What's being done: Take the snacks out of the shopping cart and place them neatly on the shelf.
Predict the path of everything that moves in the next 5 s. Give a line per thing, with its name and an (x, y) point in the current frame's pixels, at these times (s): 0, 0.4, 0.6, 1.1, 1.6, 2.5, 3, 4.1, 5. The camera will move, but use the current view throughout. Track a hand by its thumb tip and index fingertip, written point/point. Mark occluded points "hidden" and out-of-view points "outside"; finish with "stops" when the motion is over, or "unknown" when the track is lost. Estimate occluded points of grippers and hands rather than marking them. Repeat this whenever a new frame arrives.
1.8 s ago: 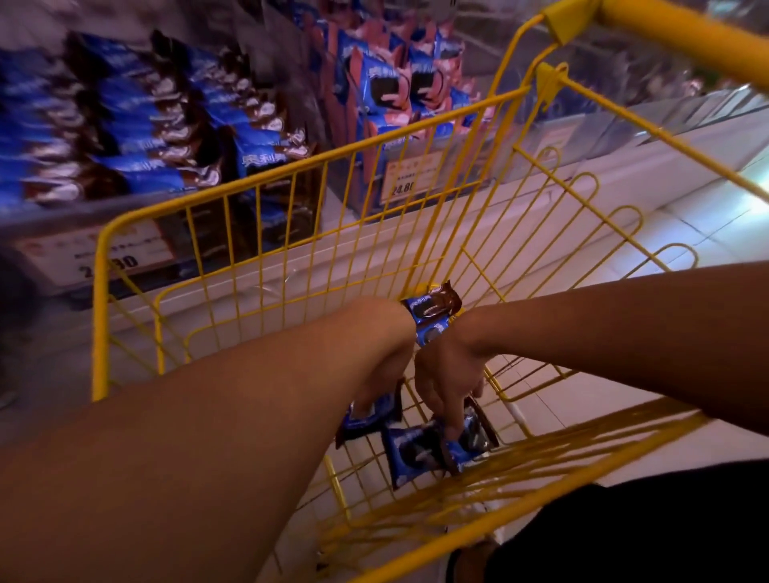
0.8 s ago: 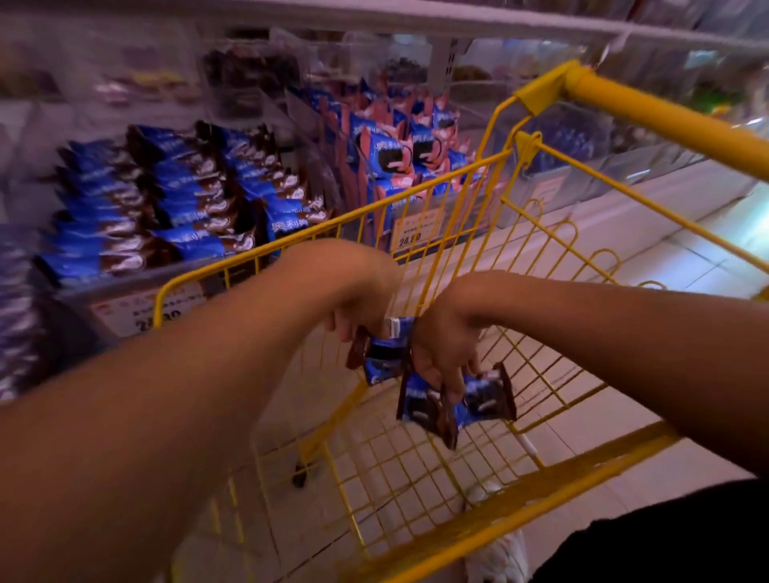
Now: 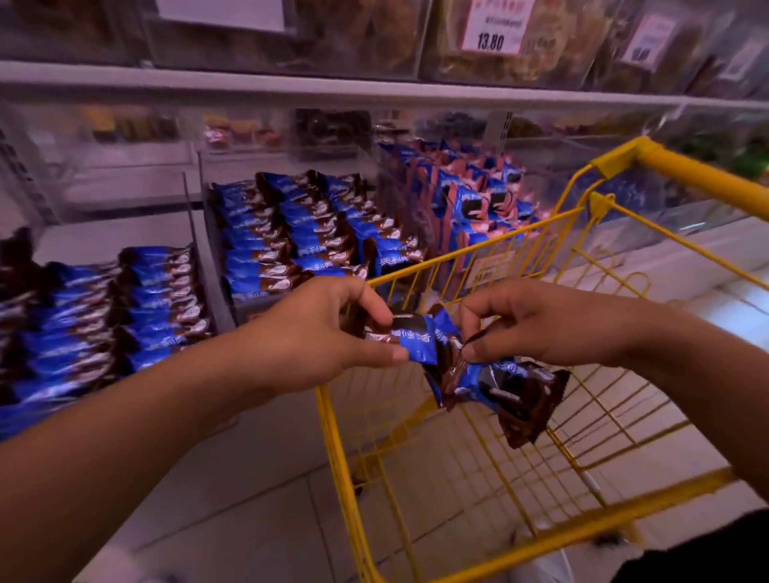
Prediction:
blue and brown snack packet: (402, 339) (399, 316) (398, 304) (434, 336) (419, 317) (401, 245) (335, 219) hidden hidden
pair of blue and brown snack packets: (499, 385) (501, 350) (501, 354) (520, 376) (490, 304) (414, 288) (345, 277) outside outside
left hand: (412, 369)/(390, 323) (409, 350)/(403, 319) (429, 309)/(411, 307) (444, 287)/(450, 310) (441, 314)/(428, 280) (432, 318)/(399, 225) (366, 284)/(330, 184) outside outside
right hand: (462, 356)/(477, 354) (486, 331)/(492, 332) (493, 341)/(500, 341) (494, 337)/(490, 337) (478, 256)/(474, 249) (453, 346)/(434, 229) (376, 340)/(383, 194) outside (2, 277)/(18, 274)

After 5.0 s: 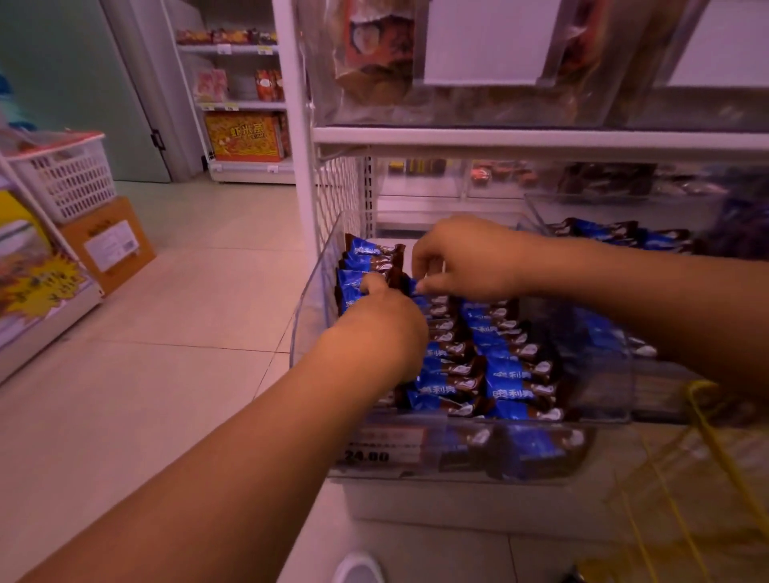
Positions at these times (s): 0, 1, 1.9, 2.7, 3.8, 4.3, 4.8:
left hand: (388, 353)/(384, 312) outside outside outside outside outside outside
right hand: (414, 287)/(419, 286) outside outside outside outside outside outside

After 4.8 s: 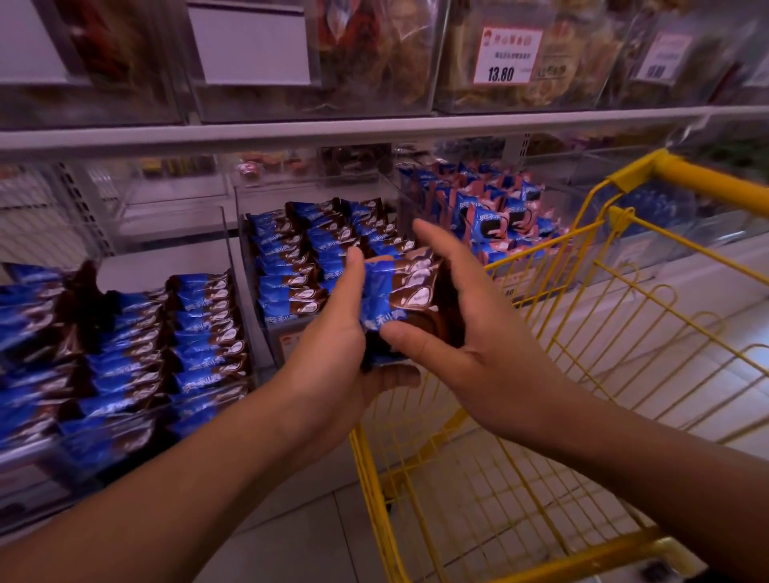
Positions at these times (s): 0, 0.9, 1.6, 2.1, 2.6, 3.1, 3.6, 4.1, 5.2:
blue and brown snack packet: (402, 274) (111, 303) (7, 345) hidden hidden hidden hidden hidden hidden
pair of blue and brown snack packets: (411, 307) (94, 315) (10, 355) hidden hidden hidden hidden hidden hidden
clear plastic bin of snacks: (114, 355) (114, 355) (114, 355) (114, 355) (114, 355) (114, 355) (114, 355) (114, 355) (79, 372)
left hand: (358, 254)/(425, 272) outside outside (11, 385)/(6, 332) (37, 376)/(19, 294) (52, 380)/(43, 299) outside outside (50, 445)/(38, 425)
right hand: (380, 328)/(416, 220) (62, 383)/(101, 301) outside (71, 358)/(57, 313) outside/(2, 285) (22, 213)/outside (9, 408)/outside outside (77, 437)/(167, 411)

